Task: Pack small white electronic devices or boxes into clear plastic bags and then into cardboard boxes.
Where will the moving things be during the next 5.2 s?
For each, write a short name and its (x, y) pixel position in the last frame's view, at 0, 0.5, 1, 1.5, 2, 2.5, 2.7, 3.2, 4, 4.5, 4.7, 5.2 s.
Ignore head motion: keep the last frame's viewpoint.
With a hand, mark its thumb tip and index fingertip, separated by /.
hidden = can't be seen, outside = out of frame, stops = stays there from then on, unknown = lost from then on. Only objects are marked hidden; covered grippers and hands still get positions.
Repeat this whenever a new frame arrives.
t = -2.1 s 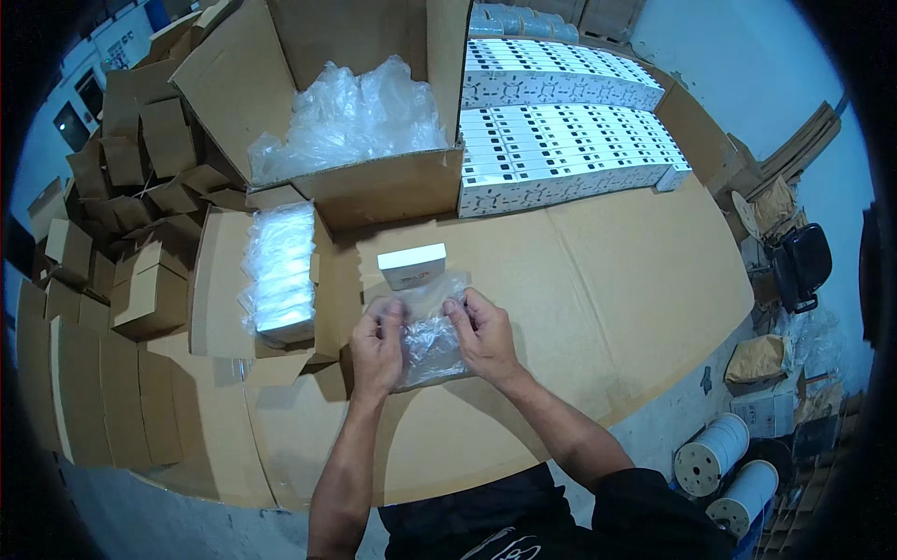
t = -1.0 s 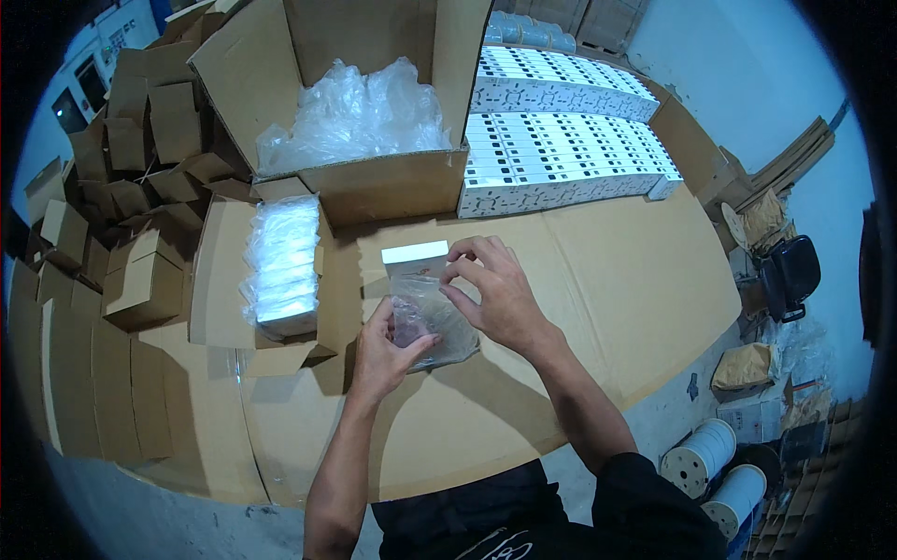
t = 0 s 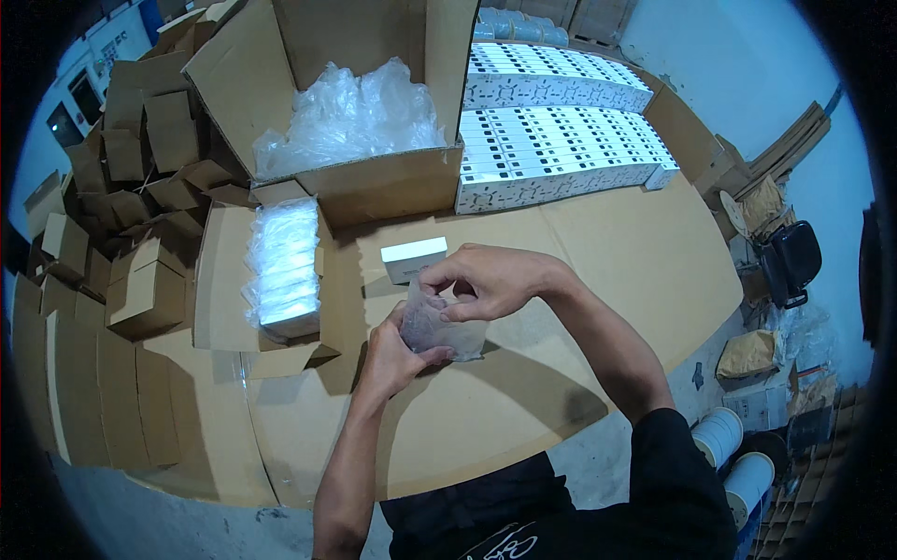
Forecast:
small white device box: (413, 259) (413, 259) (427, 244) (444, 209) (441, 225) (435, 258) (435, 285) (427, 294) (426, 286) (429, 292) (427, 293) (435, 293)
clear plastic bag: (442, 321) (427, 305) (420, 303) (426, 304) (420, 304) (423, 304) (428, 306) (425, 292) (419, 283) (423, 288) (423, 290) (432, 292)
left hand: (453, 355)/(428, 312) (439, 345)/(420, 313) (437, 341)/(416, 311) (437, 345)/(417, 311) (434, 339)/(413, 309) (434, 339)/(409, 308) (435, 331)/(411, 300) (414, 291)/(406, 283) (382, 277)/(385, 265) (405, 282)/(402, 278) (390, 278)/(390, 282) (419, 300)/(416, 279)
right hand: (444, 316)/(443, 304) (476, 242)/(467, 211) (450, 254)/(446, 220) (473, 229)/(484, 217) (472, 238)/(482, 223) (464, 250)/(471, 235) (455, 259)/(460, 249) (443, 262)/(435, 261) (434, 284)/(425, 256) (446, 275)/(438, 267) (447, 266)/(438, 259) (454, 288)/(437, 274)

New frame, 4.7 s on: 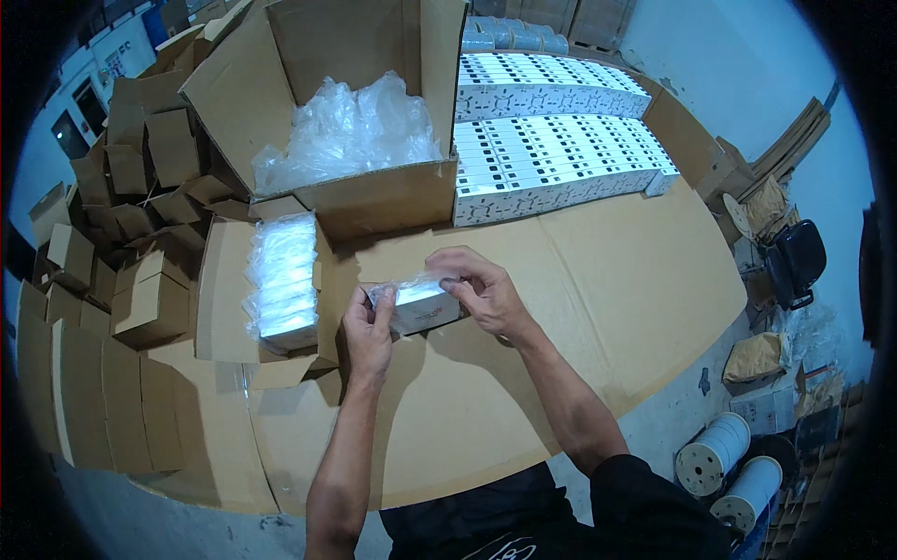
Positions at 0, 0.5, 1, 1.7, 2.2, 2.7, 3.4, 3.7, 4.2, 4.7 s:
small white device box: (425, 305) (432, 305) (430, 312) (310, 296) (272, 342) (290, 352) stops
clear plastic bag: (421, 302) (430, 304) (427, 312) (308, 294) (270, 340) (289, 351) stops
small white device box: (660, 182) (660, 182) (660, 182) (660, 182) (660, 182) (660, 182) (660, 182) (660, 182) (656, 184) (661, 203)
left hand: (389, 290)/(390, 294) (418, 312)/(414, 291) (421, 318)/(412, 298) (433, 420)/(405, 383) (432, 418)/(408, 385) (434, 416)/(411, 384) (438, 369)/(426, 330) (426, 367)/(423, 335) (432, 363)/(421, 329) (442, 355)/(433, 328)
right hand: (445, 279)/(436, 272) (452, 300)/(435, 286) (453, 307)/(448, 291) (370, 298)/(367, 274) (319, 324)/(304, 303) (329, 344)/(317, 335) (520, 249)/(511, 218) (643, 205)/(644, 179) (659, 197)/(666, 174) (670, 212)/(669, 199)

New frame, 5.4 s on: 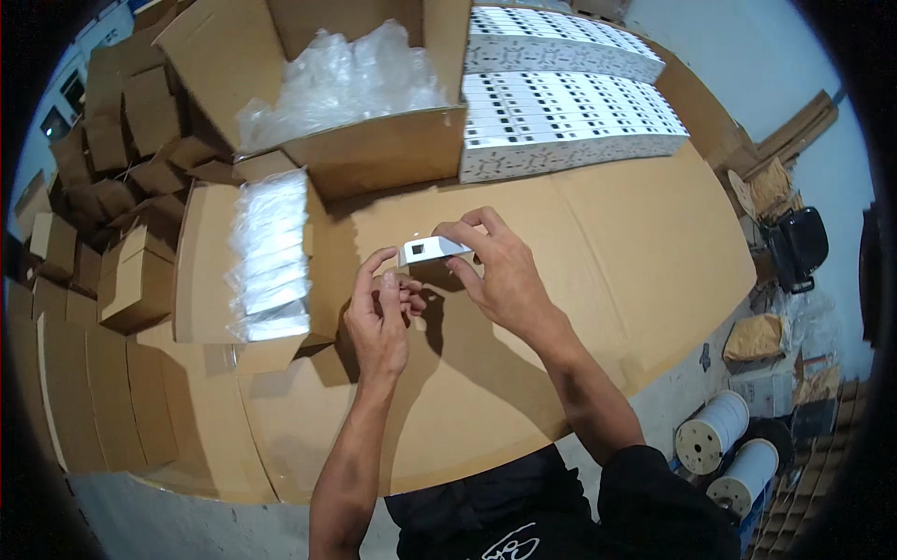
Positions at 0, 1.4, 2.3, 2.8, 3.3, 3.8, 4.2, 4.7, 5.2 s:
small white device box: (435, 253) (416, 249) stops
clear plastic bag: hidden hidden hidden (309, 44) outside (386, 155) (454, 341) (438, 368) (448, 371)
left hand: (389, 273)/(395, 255) (387, 273)/(368, 240) (313, 70)/(310, 46) (308, 31)/(305, 32) outside (356, 174)/(342, 174) (417, 370)/(416, 355) (411, 341)/(413, 345) (392, 337)/(404, 351)
right hand: (456, 261)/(445, 238) (469, 265)/(459, 228) (464, 257)/(460, 227) (462, 258)/(456, 229) (464, 257)/(458, 229) (463, 263)/(463, 231) (487, 316)/(470, 323) (447, 357)/(454, 361) (461, 345)/(461, 355)

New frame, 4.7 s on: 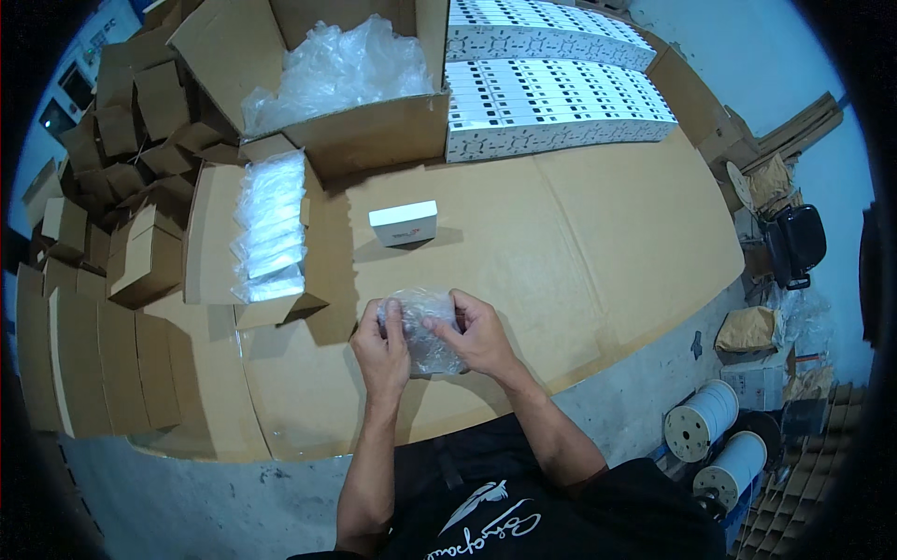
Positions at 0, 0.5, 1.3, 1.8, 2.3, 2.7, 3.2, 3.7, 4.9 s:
small white device box: (404, 224) (404, 224) (404, 224) (404, 224) (404, 224) (404, 224) (404, 224) (416, 221) (417, 262)
clear plastic bag: (422, 330) (431, 333) (415, 318) (431, 331) (422, 324) (424, 332) (421, 313) hidden (413, 308)
left hand: (398, 304)/(400, 309) (380, 300)/(392, 314) (353, 283)/(363, 292) (430, 332)/(407, 319) (431, 324)/(394, 309) (446, 342)/(390, 303) (441, 332)/(394, 298) unknown
right hand: (430, 320)/(437, 325) (443, 308)/(444, 319) (450, 302)/(455, 313) (471, 271)/(464, 273) (441, 312)/(443, 298) (429, 323)/(417, 313) (454, 231)/(437, 194) (440, 229)/(431, 199) (452, 244)/(456, 229)

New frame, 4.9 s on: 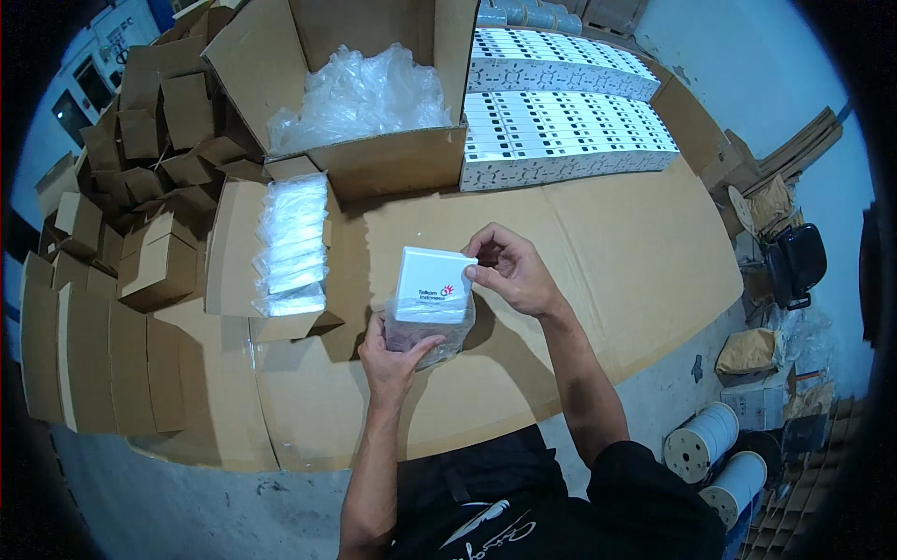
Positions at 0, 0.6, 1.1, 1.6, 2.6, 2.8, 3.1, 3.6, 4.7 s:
small white device box: (433, 287) (410, 301) (421, 298) (423, 292) (433, 300) (431, 299) (429, 301) (436, 300) (304, 265)
clear plastic bag: (426, 330) (418, 326) (423, 320) (421, 287) (429, 293) (427, 294) (424, 298) (433, 299) (300, 262)
left hand: (441, 334)/(406, 315) (408, 310)/(400, 306) (386, 299)/(396, 286) (372, 281)/(374, 253) (415, 295)/(405, 301) (410, 287)/(400, 298) (409, 285)/(401, 295) (431, 309)/(426, 283) (437, 383)/(413, 345)
right hand: (467, 271)/(470, 257) (453, 289)/(451, 277) (457, 287)/(455, 282) (458, 286)/(461, 266) (456, 289)/(463, 292) (455, 283)/(464, 282) (451, 302)/(443, 285) (457, 299)/(447, 277) (352, 272)/(345, 246)

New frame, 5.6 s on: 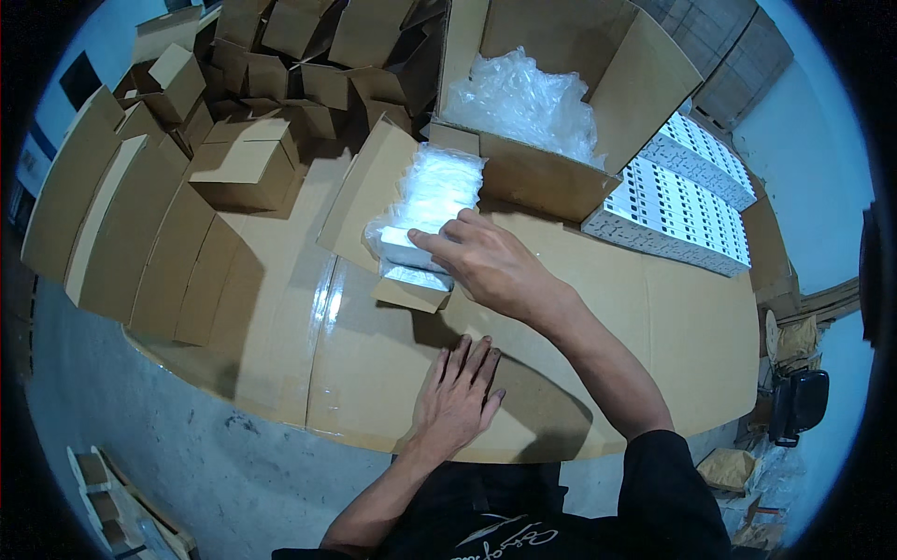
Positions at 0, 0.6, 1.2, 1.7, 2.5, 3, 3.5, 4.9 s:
small white device box: (418, 277) (418, 277) (416, 273) (400, 305) (481, 353) hidden hidden hidden
clear plastic bag: (415, 276) (415, 276) (414, 272) (398, 303) (482, 350) hidden hidden hidden
small white device box: (413, 249) (416, 259) (414, 257) (402, 287) (476, 346) hidden hidden hidden
clear plastic bag: (406, 246) (412, 256) (412, 255) (401, 285) (478, 342) hidden hidden hidden
small cardboard carton with lid: (422, 221) (422, 221) (422, 222) (437, 255) (533, 353) (542, 357) (550, 377) (552, 373)
left hand: (500, 395)/(494, 353) (498, 394)/(490, 353) (458, 260)/(365, 262) (424, 309)/(359, 278) (465, 371)/(437, 308) (474, 374)/(462, 331) (466, 398)/(456, 320) (473, 382)/(471, 340)
right hand: (448, 259)/(419, 232) (435, 308)/(413, 252) (589, 342)/(579, 292) (574, 361)/(582, 323) (552, 395)/(590, 375) (562, 386)/(568, 385) (571, 389)/(597, 354) (578, 392)/(584, 384)

